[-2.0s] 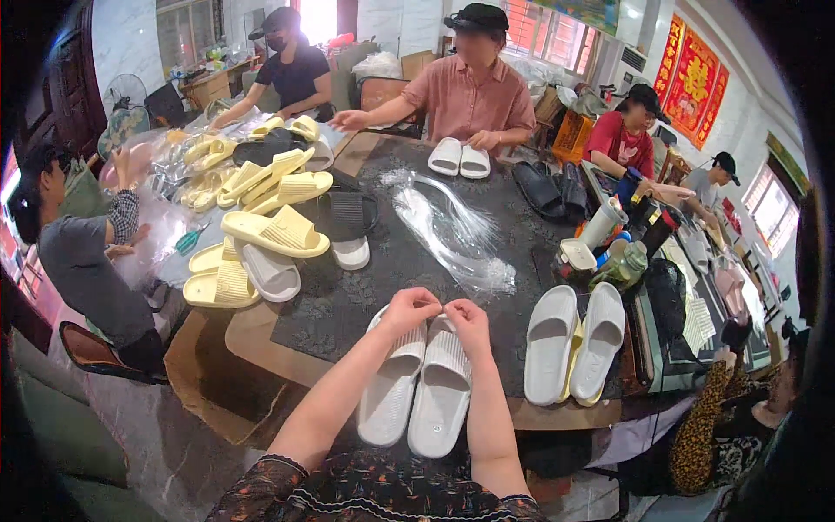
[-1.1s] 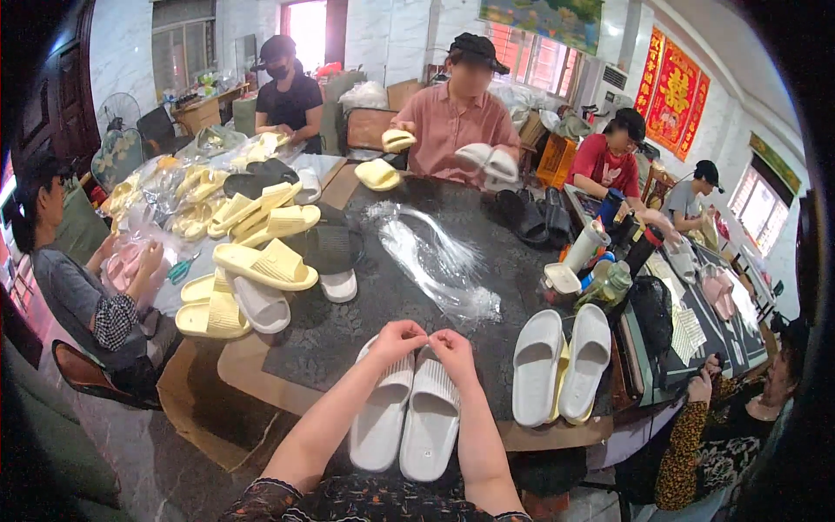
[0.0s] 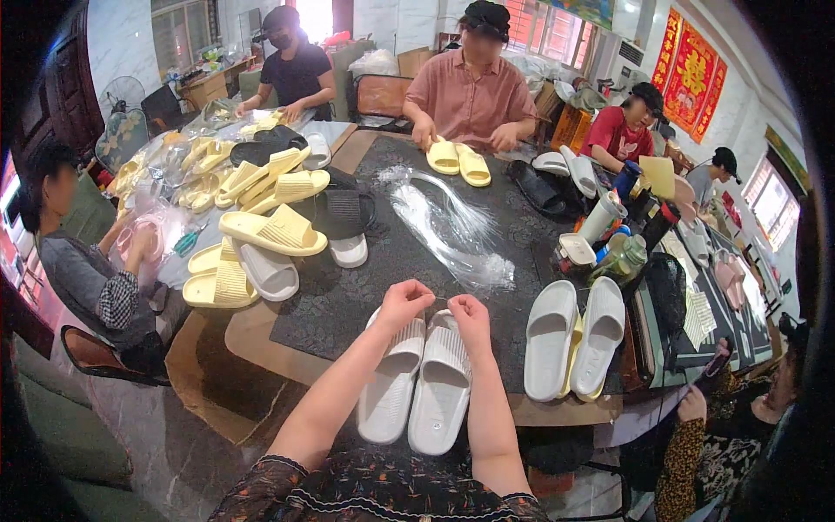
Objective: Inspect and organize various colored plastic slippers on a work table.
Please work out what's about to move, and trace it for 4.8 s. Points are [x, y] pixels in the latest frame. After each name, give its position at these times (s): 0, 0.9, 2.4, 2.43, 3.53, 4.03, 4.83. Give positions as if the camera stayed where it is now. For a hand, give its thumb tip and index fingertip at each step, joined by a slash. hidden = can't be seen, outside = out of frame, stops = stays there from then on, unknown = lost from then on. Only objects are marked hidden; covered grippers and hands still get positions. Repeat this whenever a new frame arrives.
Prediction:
right hand: [451, 302]/[450, 304] [450, 304]/[450, 305] [449, 304]/[449, 304] [451, 303]/[450, 303] [450, 303]/[450, 305] [453, 301]/[452, 303] [465, 313]/[466, 309]

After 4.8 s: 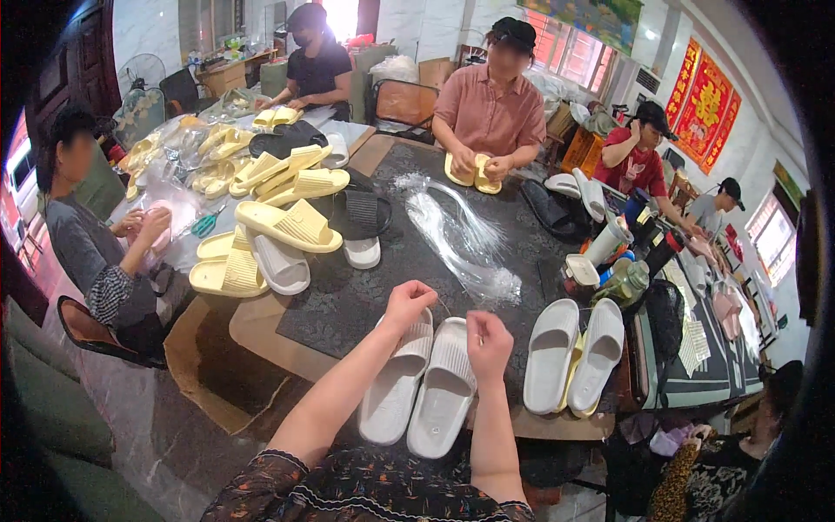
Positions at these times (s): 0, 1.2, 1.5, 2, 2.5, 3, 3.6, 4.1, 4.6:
light grey slipper: [395, 378] [395, 368] [500, 353] [590, 358] [590, 355] stops
light grey slipper: [445, 386] [451, 379] [553, 366] [622, 350] [625, 351] [615, 367] stops
yellow slipper: [291, 226] [317, 204] [364, 291] [426, 338] [411, 345] [411, 345] [449, 368] [444, 379] [442, 378]
yellow slipper: [308, 185] [334, 244] [344, 264] [376, 293] [375, 294] [370, 296] [394, 355] [397, 363] [399, 367]
left hand: [435, 294]/[433, 295] [298, 221]/[300, 221] [351, 283]/[356, 277] [423, 362]/[431, 343] [382, 317]/[382, 298] [359, 290]/[374, 264] [374, 341]/[376, 306] [380, 351]/[387, 319] [411, 318]/[406, 284]
right hand: [471, 321]/[473, 318] [421, 376]/[432, 387] [531, 372]/[538, 388] [634, 355]/[630, 359] [630, 362]/[637, 355] [506, 361]/[510, 354] [464, 361]/[473, 340] [443, 324]/[448, 317] [447, 308]/[449, 308]

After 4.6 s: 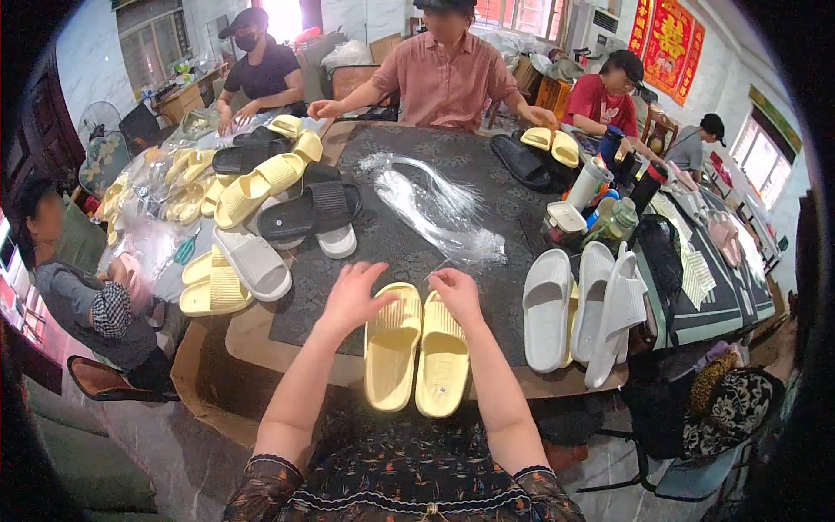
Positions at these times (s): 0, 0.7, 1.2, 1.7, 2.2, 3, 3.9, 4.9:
left hand: [394, 299]/[383, 266] [429, 284]/[427, 284] stops

